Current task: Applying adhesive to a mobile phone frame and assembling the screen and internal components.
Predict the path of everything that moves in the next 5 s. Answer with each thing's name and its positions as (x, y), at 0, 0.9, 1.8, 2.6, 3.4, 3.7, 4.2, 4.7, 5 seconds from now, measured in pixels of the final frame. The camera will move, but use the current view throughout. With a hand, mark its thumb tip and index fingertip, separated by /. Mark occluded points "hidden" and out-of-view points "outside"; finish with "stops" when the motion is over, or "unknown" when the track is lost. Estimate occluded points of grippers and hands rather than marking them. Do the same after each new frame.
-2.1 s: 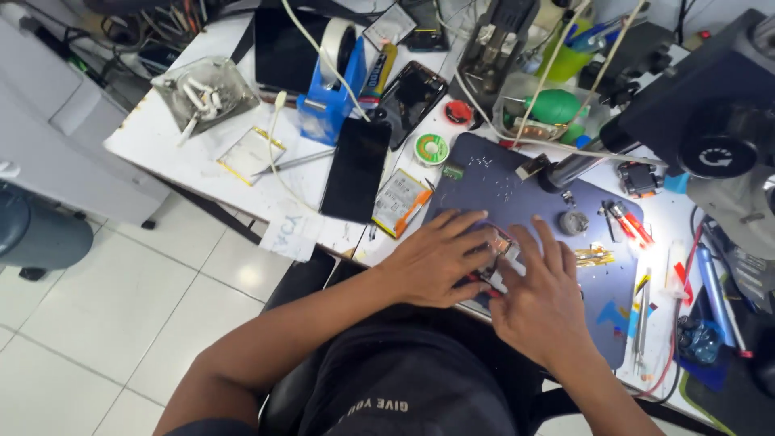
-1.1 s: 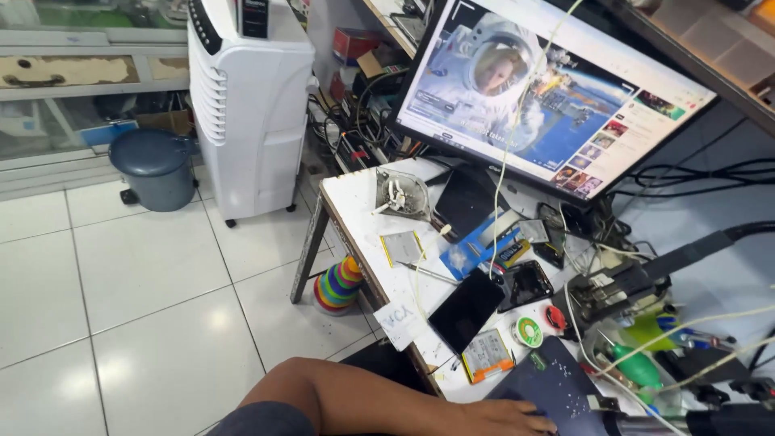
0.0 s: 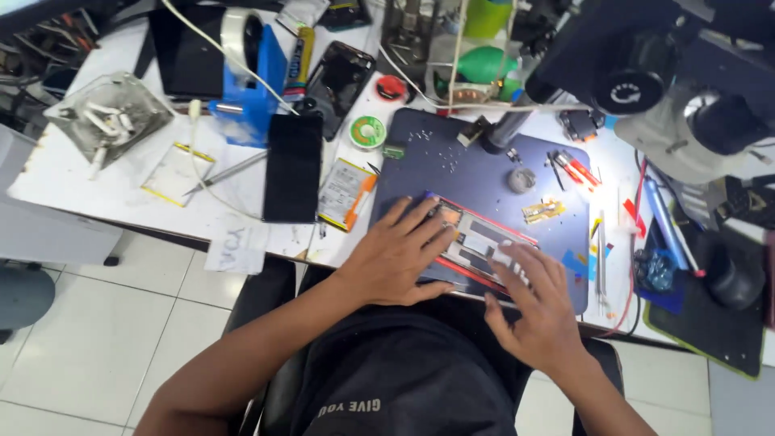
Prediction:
left hand: (453, 287)/(451, 227) (461, 290)/(459, 236) (527, 294)/(525, 248) (524, 290)/(530, 249) (522, 290)/(524, 254) (521, 291)/(523, 254) stops
right hand: (489, 295)/(490, 267) (559, 283)/(564, 258) (537, 281)/(535, 248) (543, 285)/(535, 248) (542, 287)/(535, 248) (537, 287)/(530, 247) (540, 291)/(528, 247) (535, 286)/(525, 247) (530, 293)/(525, 249)

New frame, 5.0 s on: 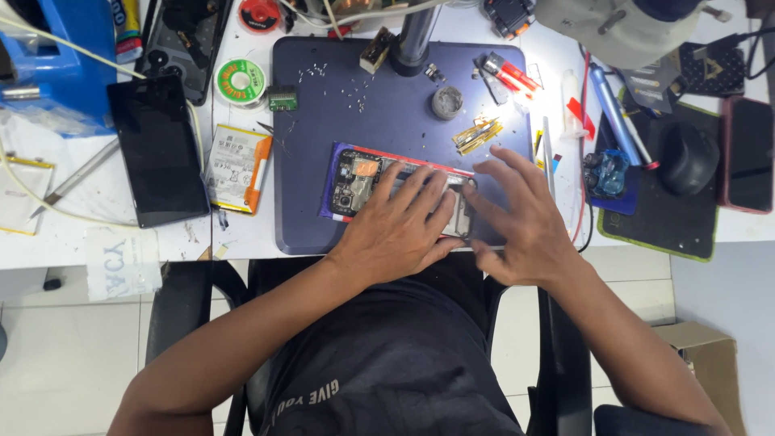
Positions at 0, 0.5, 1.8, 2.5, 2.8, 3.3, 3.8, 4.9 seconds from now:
right hand: (469, 242)/(457, 194) (465, 252)/(464, 195) (464, 244)/(464, 196) (464, 245)/(462, 194) (464, 243)/(463, 192) (465, 249)/(464, 198) (460, 237)/(466, 194) (441, 250)/(461, 198)

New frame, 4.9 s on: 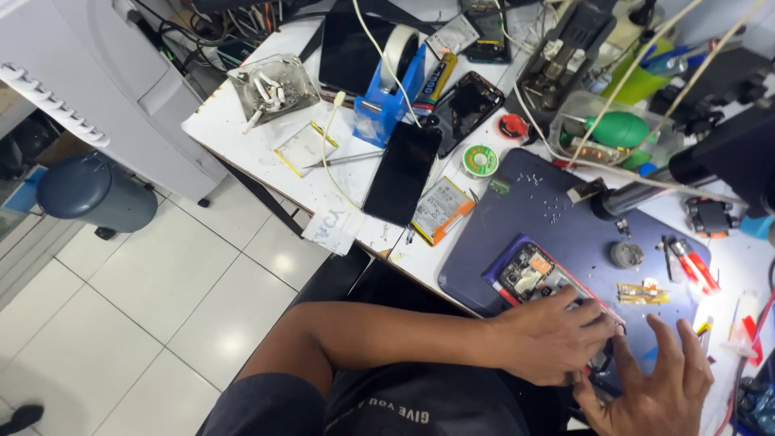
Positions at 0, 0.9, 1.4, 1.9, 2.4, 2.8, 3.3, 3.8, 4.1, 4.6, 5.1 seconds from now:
left hand: (584, 364)/(604, 324) (585, 369)/(597, 323) (587, 370)/(599, 323) (589, 373)/(599, 325) (580, 365)/(612, 319) (569, 286)/(575, 279) (538, 274)/(545, 278) (555, 266)/(546, 272) (557, 277)/(553, 273) (551, 275)/(556, 277) (570, 282)/(566, 282)
right hand: (575, 365)/(615, 332) (571, 368)/(616, 333) (575, 369)/(614, 334) (576, 369)/(617, 336) (606, 368)/(635, 332) (643, 360)/(653, 335) (642, 354)/(648, 336) (642, 354)/(646, 337) (640, 352)/(643, 338) (644, 353)/(648, 339) (586, 352)/(591, 338)

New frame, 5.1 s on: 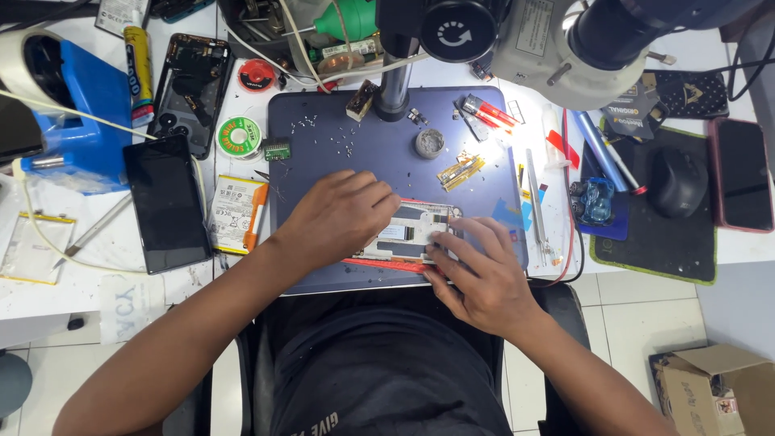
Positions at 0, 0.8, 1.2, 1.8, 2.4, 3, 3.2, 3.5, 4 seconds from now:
left hand: (388, 207)/(383, 211) (413, 198)/(410, 204) (414, 195)/(413, 199) (393, 246)/(384, 212) (389, 251)/(385, 205) (387, 251)/(383, 199) (388, 253)/(382, 200) (380, 248)/(377, 201) (378, 257)/(373, 203)
right hand: (424, 269)/(423, 253) (428, 270)/(428, 254) (428, 272)/(425, 253) (427, 274)/(432, 235) (409, 274)/(418, 206) (422, 268)/(431, 201) (424, 266)/(434, 201) (428, 256)/(431, 201) (405, 276)/(397, 261)

